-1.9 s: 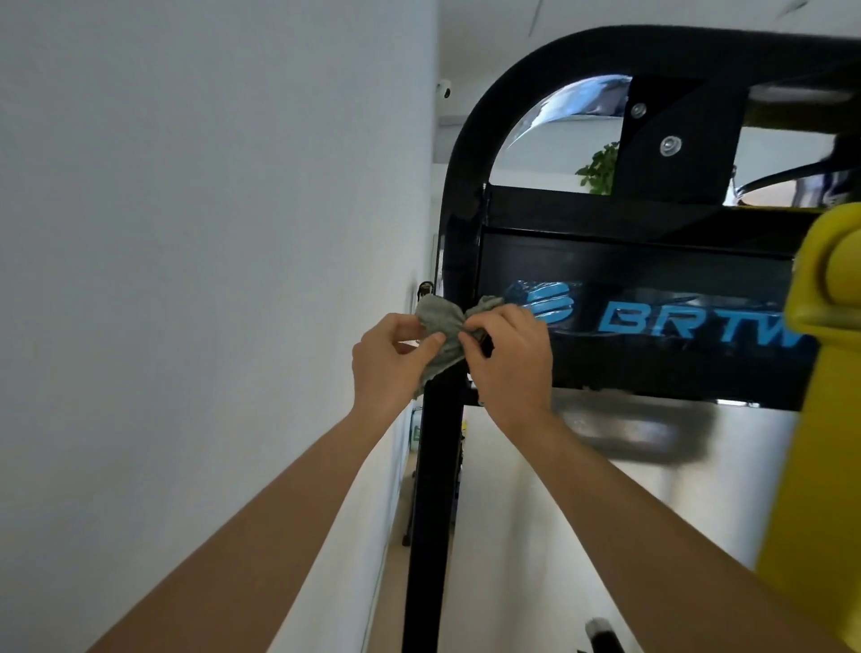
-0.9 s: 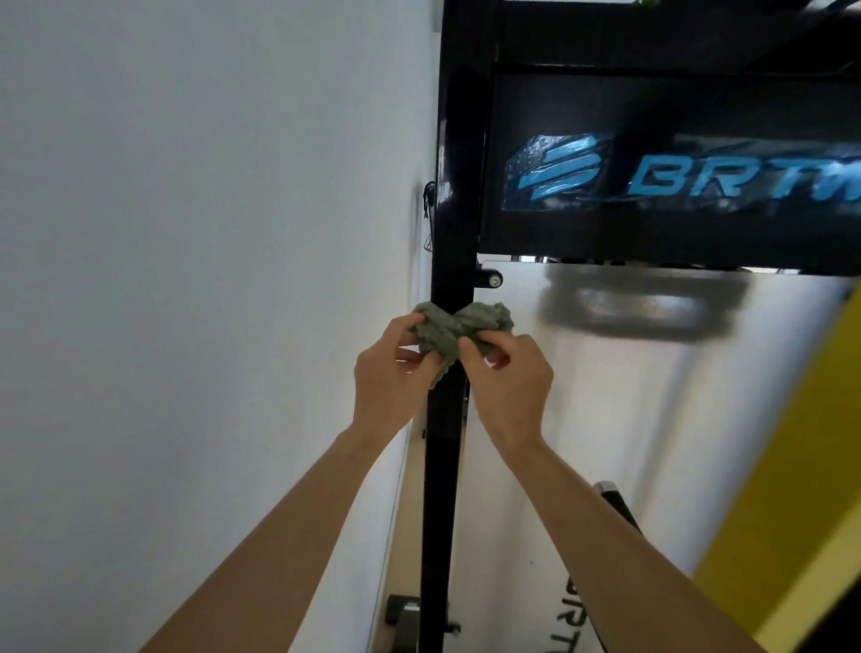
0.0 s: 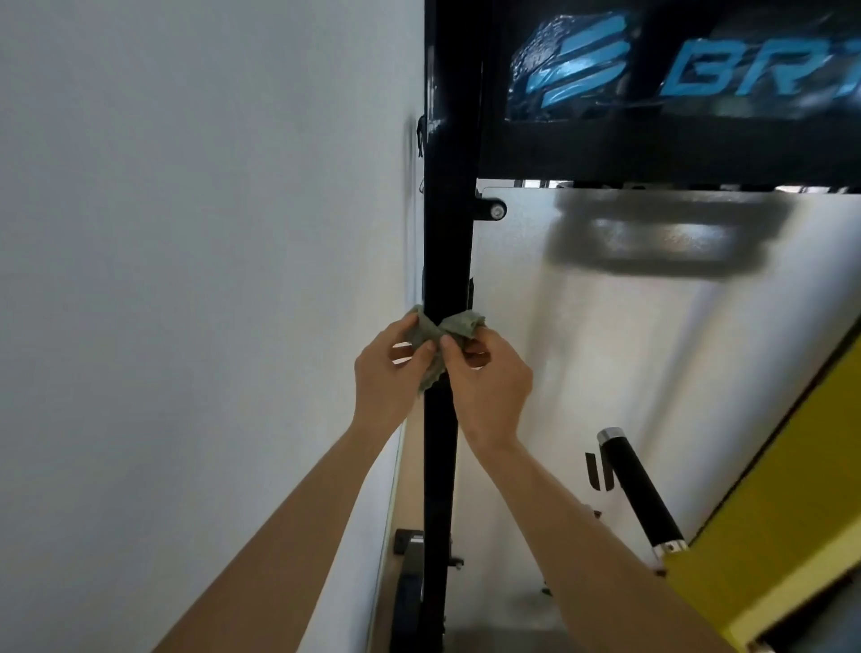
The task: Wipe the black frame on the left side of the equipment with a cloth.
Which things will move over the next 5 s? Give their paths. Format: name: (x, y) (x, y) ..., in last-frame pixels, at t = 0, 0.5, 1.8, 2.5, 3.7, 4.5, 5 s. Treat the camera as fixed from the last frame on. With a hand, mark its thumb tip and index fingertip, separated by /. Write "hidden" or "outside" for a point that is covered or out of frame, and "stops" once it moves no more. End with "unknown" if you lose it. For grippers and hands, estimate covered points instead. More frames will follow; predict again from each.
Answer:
gray-green cleaning cloth: (439, 337) (437, 420) (437, 566) (432, 620) outside (408, 649) outside
left hand: (426, 340)/(418, 308) (424, 423)/(422, 408) (427, 572)/(425, 560) (429, 624)/(424, 608) outside/(397, 650) (408, 629)/(409, 607) outside/(405, 652)
right hand: (450, 332)/(457, 327) (454, 417)/(458, 427) (447, 567)/(444, 573) (441, 621)/(441, 630) outside outside/(414, 642) outside

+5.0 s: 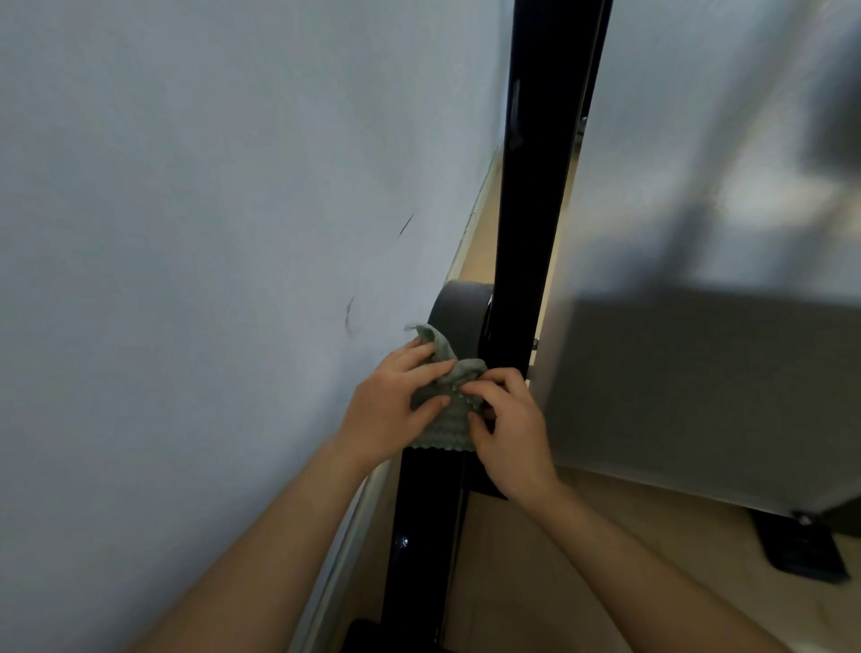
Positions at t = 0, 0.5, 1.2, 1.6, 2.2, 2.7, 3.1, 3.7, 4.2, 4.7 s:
gray-green cleaning cloth: (449, 397) (465, 333) (473, 348) (471, 335) (449, 398) (441, 449) (429, 478) (452, 417) (447, 520) (430, 642)
left hand: (447, 398)/(450, 359) (456, 314)/(457, 281) (473, 349)/(465, 314) (472, 334)/(465, 304) (454, 421)/(434, 365) (447, 469)/(419, 419) (417, 492)/(413, 445) (444, 420)/(451, 377) (432, 520)/(431, 501) (408, 646)/(410, 631)
right hand: (473, 413)/(461, 389) (455, 435)/(472, 390) (457, 437)/(475, 391) (461, 443)/(475, 394) (541, 383)/(615, 329) (528, 387)/(607, 331) (440, 496)/(455, 447) (467, 431)/(477, 390) (449, 516)/(453, 484) (430, 636)/(447, 594)

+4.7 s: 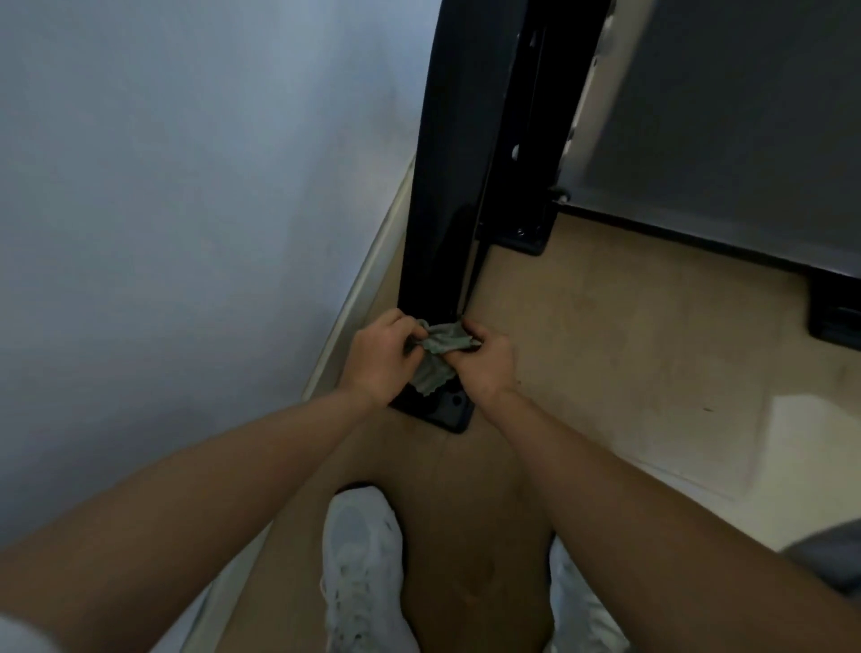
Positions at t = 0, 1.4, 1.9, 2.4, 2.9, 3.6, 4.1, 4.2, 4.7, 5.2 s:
gray-green cleaning cloth: (439, 351) (462, 182) (453, 234) (453, 241) (471, 324) (480, 290) (500, 200) (507, 176) (515, 175) (539, 92)
left hand: (417, 351)/(420, 340) (442, 155)/(444, 139) (447, 214)/(449, 208) (440, 229)/(445, 217) (456, 322)/(466, 308) (446, 280)/(441, 219) (452, 294)/(442, 229) (450, 295)/(442, 229) stops
right hand: (438, 346)/(458, 321) (478, 162)/(484, 157) (469, 233)/(477, 218) (469, 223)/(483, 205) (473, 321)/(465, 314) (481, 271)/(465, 283) (539, 133)/(482, 169) (552, 109)/(491, 144) (551, 112)/(496, 146) (582, 50)/(515, 67)

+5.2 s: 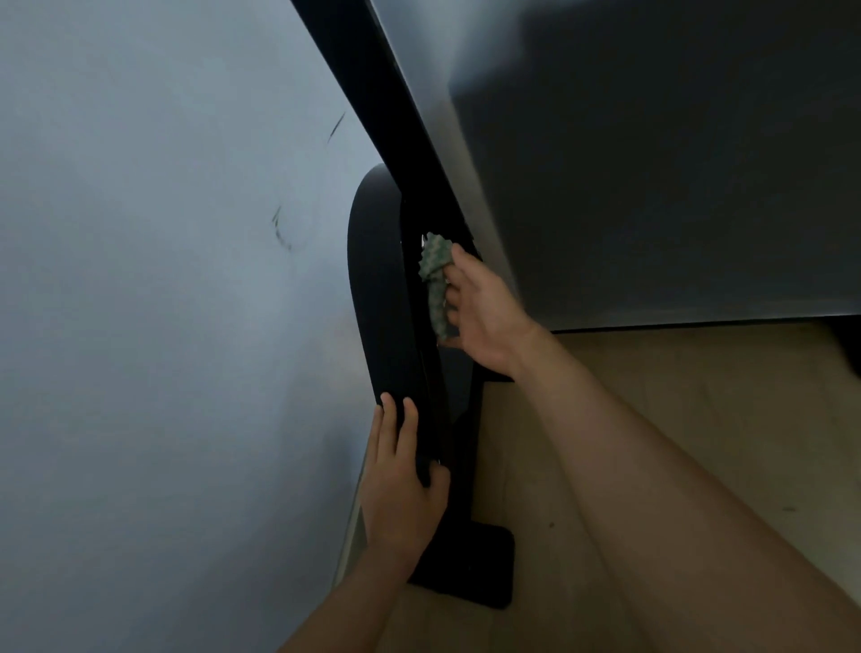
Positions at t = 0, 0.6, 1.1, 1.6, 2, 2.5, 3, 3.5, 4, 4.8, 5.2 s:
gray-green cleaning cloth: (436, 280) (456, 393) (463, 421) (459, 388) (480, 367) (466, 367) (463, 380) (462, 353) (488, 339) (407, 223) (391, 267)
left hand: (436, 464)/(407, 401) (439, 461)/(407, 402) (445, 458)/(408, 402) (445, 458)/(405, 403) (439, 447)/(403, 382) (438, 445)/(403, 385) (438, 444)/(405, 383) (442, 446)/(409, 384) (445, 447)/(409, 382) (447, 451)/(411, 381) (432, 439)/(410, 383)
right hand: (451, 247)/(414, 269) (454, 347)/(429, 375) (462, 376)/(440, 403) (452, 375)/(440, 373) (488, 361)/(492, 375) (472, 418)/(453, 391) (479, 421)/(458, 397) (459, 399)/(448, 379) (490, 340)/(489, 333) (418, 228)/(414, 202) (413, 311)/(397, 307)

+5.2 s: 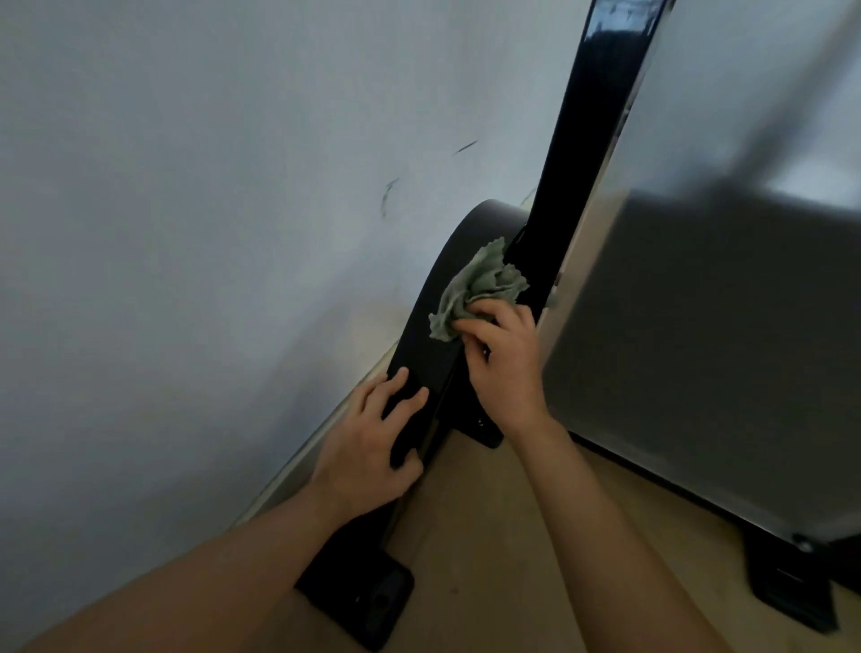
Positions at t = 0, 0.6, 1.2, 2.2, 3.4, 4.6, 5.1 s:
gray-green cleaning cloth: (478, 287) (464, 279) (427, 260) (378, 403) (390, 325) (441, 302) (597, 80)
left hand: (416, 453)/(424, 392) (452, 272)/(454, 264) (437, 236)/(440, 244) (366, 342)/(373, 388) (387, 273)/(406, 323) (435, 303)/(446, 298) (595, 52)/(582, 20)
right hand: (472, 333)/(460, 322) (488, 300)/(507, 282) (450, 347)/(480, 285) (453, 347)/(481, 289) (452, 348)/(481, 288) (455, 356)/(474, 289) (617, 76)/(622, 47)

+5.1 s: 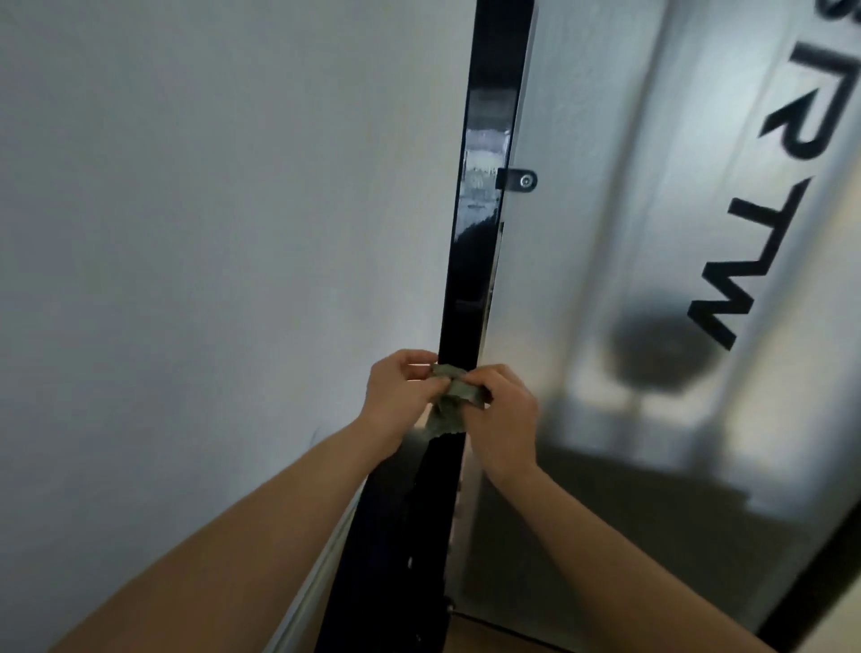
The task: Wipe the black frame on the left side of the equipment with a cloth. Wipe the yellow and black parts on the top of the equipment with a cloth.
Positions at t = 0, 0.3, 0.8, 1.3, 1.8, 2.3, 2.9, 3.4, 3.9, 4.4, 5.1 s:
gray-green cleaning cloth: (451, 397) (461, 317) (496, 37) outside outside outside hidden hidden hidden hidden hidden
left hand: (446, 383)/(436, 361) (452, 297)/(446, 284) (474, 35)/(472, 11) outside outside outside unknown
right hand: (462, 395)/(460, 382) (482, 315)/(478, 297) (529, 47)/(512, 4) outside outside outside unknown

